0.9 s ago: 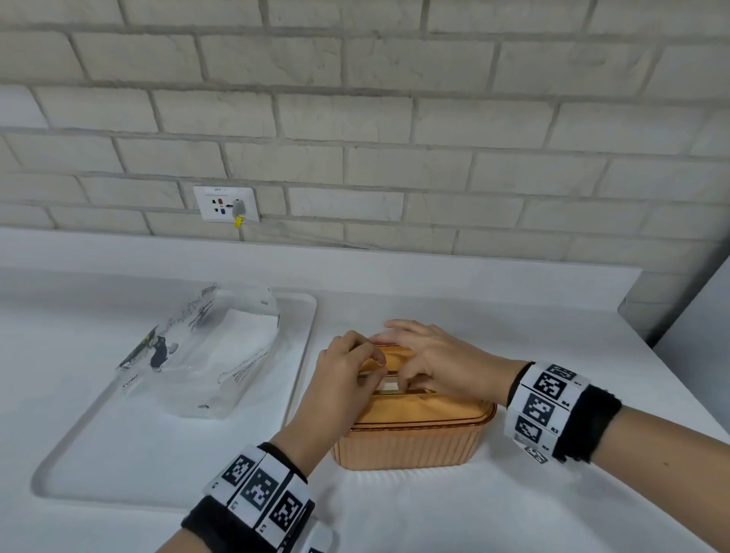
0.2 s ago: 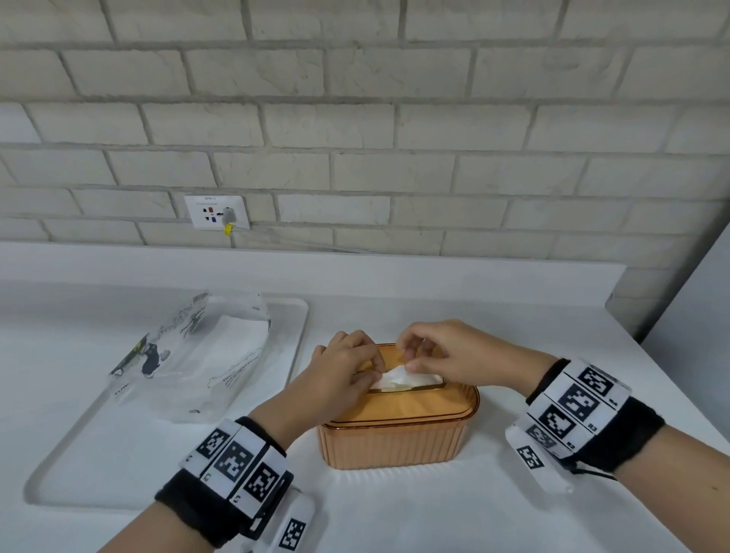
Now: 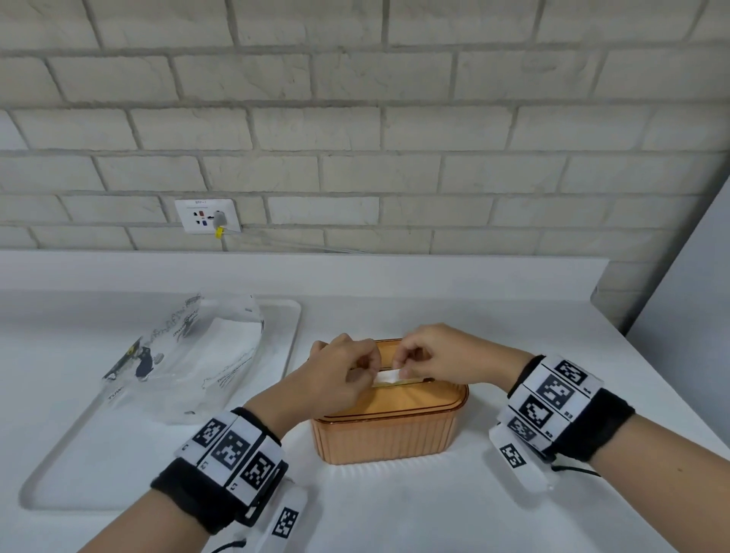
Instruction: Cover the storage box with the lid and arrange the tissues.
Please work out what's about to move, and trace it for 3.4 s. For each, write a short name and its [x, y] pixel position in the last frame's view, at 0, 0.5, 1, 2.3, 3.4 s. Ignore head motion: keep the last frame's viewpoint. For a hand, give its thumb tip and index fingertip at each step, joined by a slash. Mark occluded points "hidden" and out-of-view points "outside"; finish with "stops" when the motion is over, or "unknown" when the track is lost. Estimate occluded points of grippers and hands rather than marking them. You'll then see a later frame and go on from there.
orange tissue box with lid: [388, 412] [388, 412] [388, 412] [387, 409] [382, 305]
white tissue: [389, 376] [386, 368] [381, 357] [383, 344] [380, 264]
left hand: [377, 369]/[379, 372] [369, 359]/[369, 359] [336, 351]/[336, 355] [315, 383]/[305, 354] [328, 282]/[320, 271]
right hand: [395, 371]/[388, 365] [405, 368]/[408, 363] [422, 343]/[418, 334] [450, 373]/[441, 370] [427, 281]/[431, 293]

